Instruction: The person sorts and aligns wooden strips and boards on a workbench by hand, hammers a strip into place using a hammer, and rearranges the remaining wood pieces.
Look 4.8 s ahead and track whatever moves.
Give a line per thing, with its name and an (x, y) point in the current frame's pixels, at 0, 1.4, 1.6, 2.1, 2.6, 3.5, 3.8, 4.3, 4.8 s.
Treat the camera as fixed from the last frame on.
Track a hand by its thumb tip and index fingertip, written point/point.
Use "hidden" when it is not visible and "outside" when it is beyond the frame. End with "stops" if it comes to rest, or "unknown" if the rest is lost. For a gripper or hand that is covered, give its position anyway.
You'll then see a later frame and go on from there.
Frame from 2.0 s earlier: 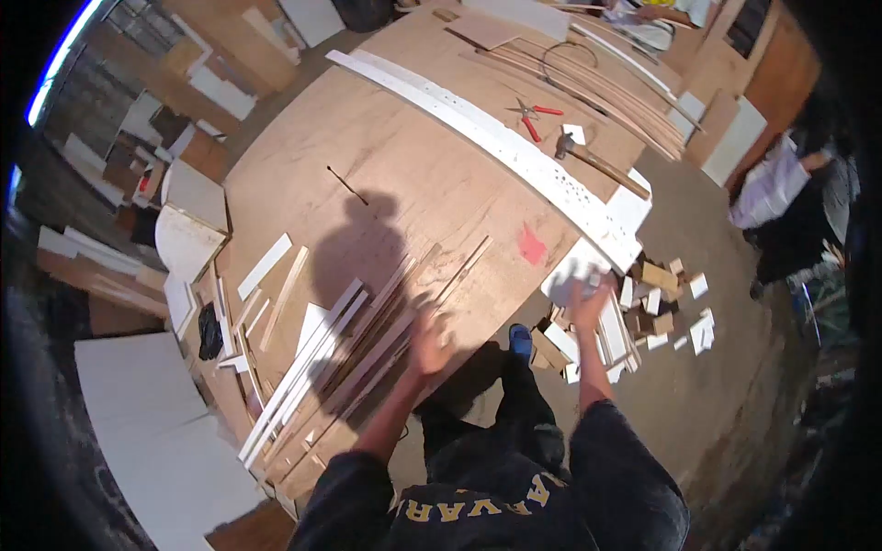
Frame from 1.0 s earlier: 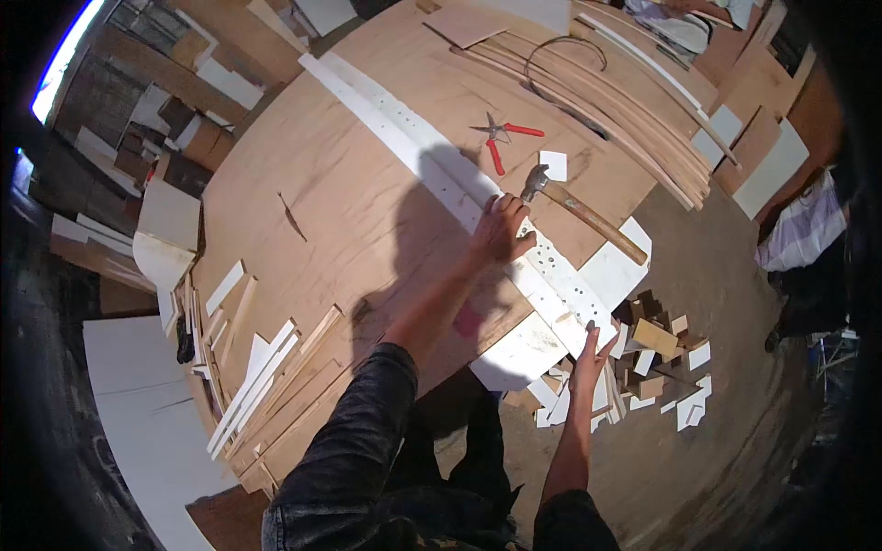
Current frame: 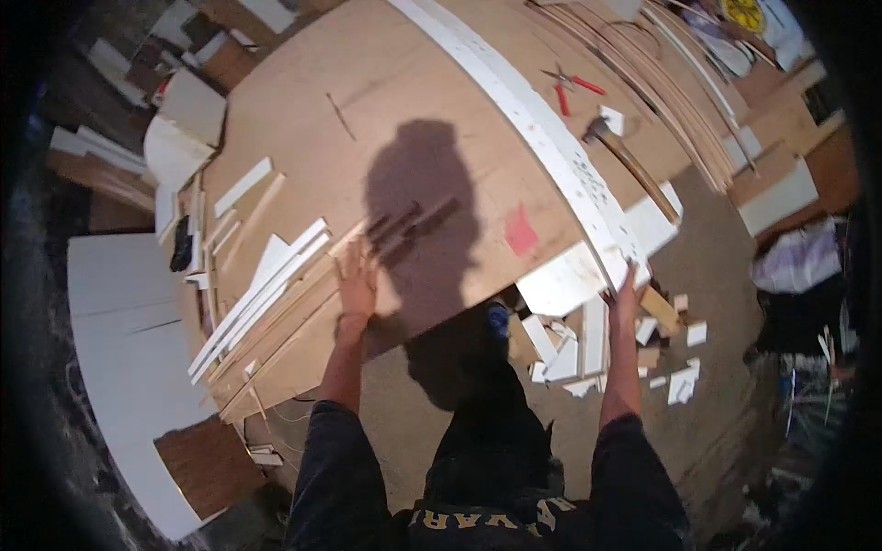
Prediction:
long white board with raised strip and holes: (549, 138) (513, 83) (501, 68) (495, 67) (492, 64) (483, 58) (484, 57) stops
left hand: (372, 267)/(369, 244) (584, 198)/(541, 182) (589, 183)/(541, 169) (584, 191)/(541, 170) (586, 190)/(540, 171) stops
right hand: (636, 264)/(638, 267) (529, 108)/(531, 92) (498, 119)/(511, 86) (498, 115)/(510, 89) (497, 113)/(509, 82) (485, 97)/(515, 65) stops

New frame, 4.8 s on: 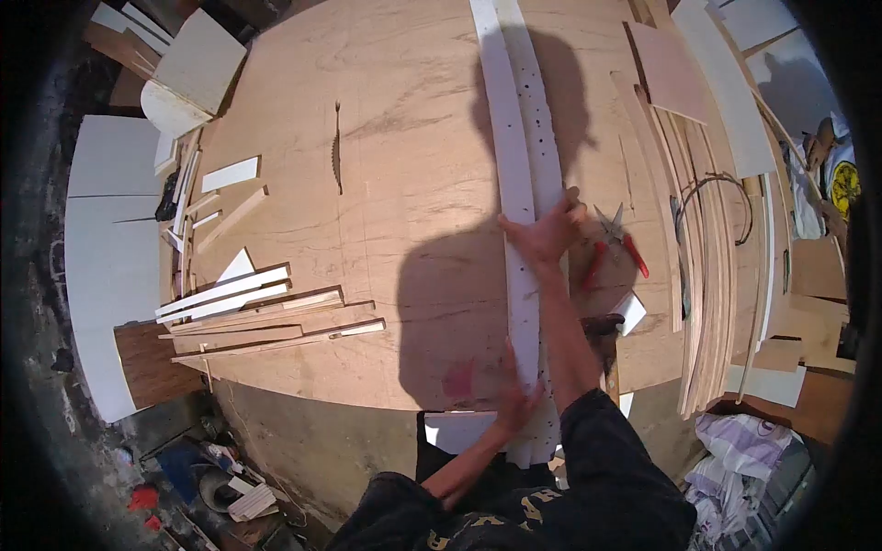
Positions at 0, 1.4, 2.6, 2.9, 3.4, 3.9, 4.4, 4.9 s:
long white board with raised strip and holes: (532, 190) (534, 183) (533, 167) stops
left hand: (542, 381)/(507, 344) (541, 257)/(515, 214) (552, 257)/(506, 215) stops
right hand: (506, 217)/(572, 189) (544, 196)/(572, 186) (507, 195)/(565, 168) (502, 197)/(564, 168) (504, 194)/(562, 168) stops

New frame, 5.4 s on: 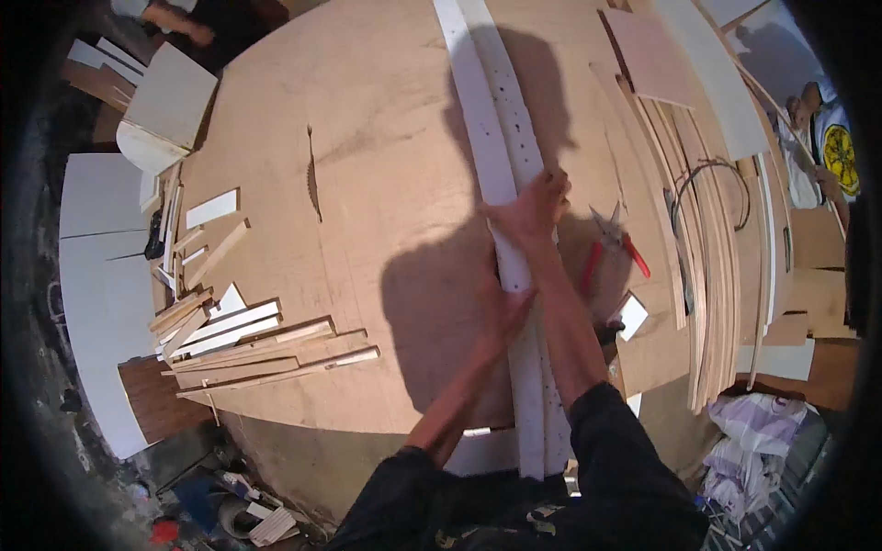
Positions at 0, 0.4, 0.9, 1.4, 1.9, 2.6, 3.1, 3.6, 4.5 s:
long white board with raised strip and holes: (513, 174) (514, 181) (515, 183) (510, 171) (509, 169) (482, 190) (406, 212) (426, 289) (448, 443)
left hand: (544, 276)/(497, 231) (539, 276)/(492, 237) (508, 141)/(472, 126) (508, 144)/(465, 129) (512, 135)/(488, 126) (490, 136)/(460, 117) (395, 166)/(369, 153) (396, 332)/(386, 298) (424, 518)/(425, 517)
right hand: (490, 206)/(545, 172) (487, 221)/(552, 178) (495, 303)/(560, 263) (500, 309)/(532, 262) (501, 308)/(536, 262) (482, 335)/(510, 294) (408, 338)/(430, 296) (402, 328)/(431, 298) (451, 520)/(454, 518)

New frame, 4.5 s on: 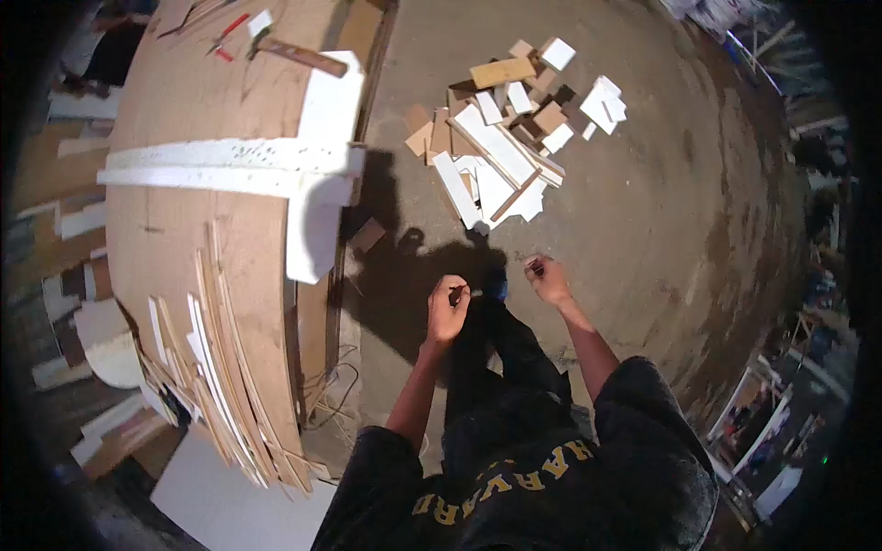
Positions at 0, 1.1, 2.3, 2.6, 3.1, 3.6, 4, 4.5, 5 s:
small white rectangular panel: hidden hidden (499, 147) (514, 154) (461, 189) (459, 196) (459, 193) (462, 173) (470, 243)
small white square offcut: hidden (467, 171) (467, 171) (464, 174) (453, 200) (454, 208) (452, 203) hidden hidden
left hand: (466, 287)/(461, 283) (461, 195)/(458, 179) (435, 190)/(420, 193) (459, 174)/(456, 174) (446, 188)/(456, 178) (447, 187)/(457, 182) (480, 203)/(463, 179) (455, 178)/(446, 173) (458, 244)/(446, 235)
right hand: (530, 267)/(529, 262) (503, 173)/(496, 157) (512, 144)/(512, 138) (522, 145)/(524, 141) (463, 174)/(464, 169) (474, 217)/(460, 178) (470, 208)/(458, 173) (466, 189)/(462, 159) (490, 282)/(473, 228)

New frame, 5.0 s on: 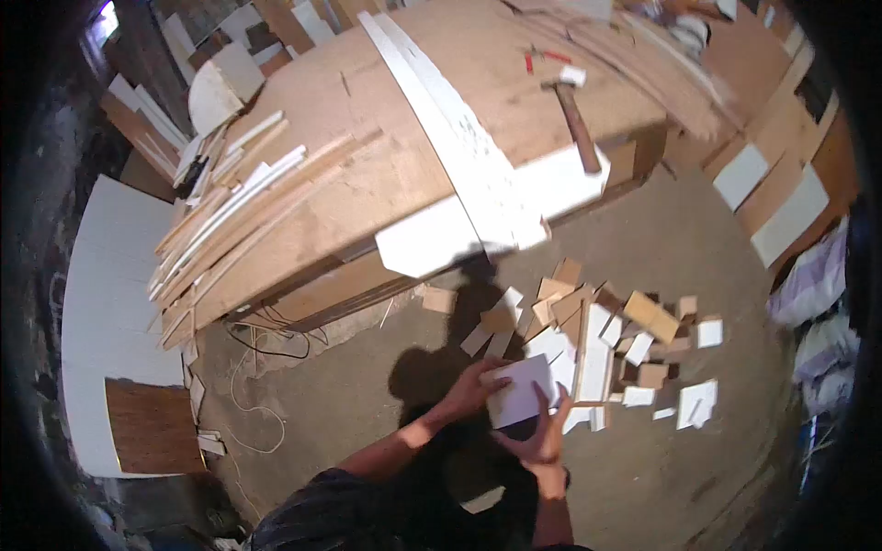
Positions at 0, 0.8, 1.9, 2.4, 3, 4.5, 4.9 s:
long white board with raised strip and holes: (452, 121) (452, 121) (456, 108) (452, 104) (442, 115) (419, 80) (414, 77)
small white rectangular panel: (521, 391) (370, 98) (366, 81) stops
left hand: (510, 382)/(510, 365) (355, 115)/(353, 107) (361, 107)/(352, 92) (364, 104)/(351, 90) (411, 108)/(385, 100) (363, 101)/(355, 101) (367, 95)/(355, 96)
right hand: (494, 435)/(538, 384) (356, 118)/(376, 90) (418, 78)/(436, 67) (430, 75)/(439, 66) (426, 80)/(436, 72) (399, 100)/(404, 65) (397, 99)/(404, 64)

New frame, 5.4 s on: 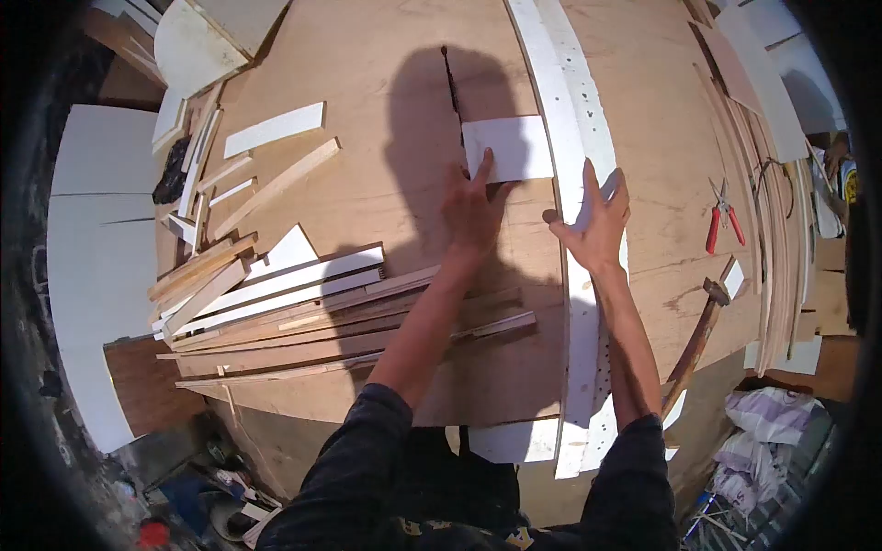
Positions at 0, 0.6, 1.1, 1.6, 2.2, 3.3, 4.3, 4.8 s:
left hand: (513, 187)/(488, 153) (516, 184)/(486, 150) (576, 282)/(541, 220) (600, 321)/(561, 248) unknown
right hand: (553, 221)/(591, 164) (553, 224)/(593, 163) (626, 101)/(634, 92) (574, 85)/(573, 56) (581, 77)/(588, 51) (521, 70)/(557, 41) (536, 120)/(565, 86) (598, 145)/(623, 117)

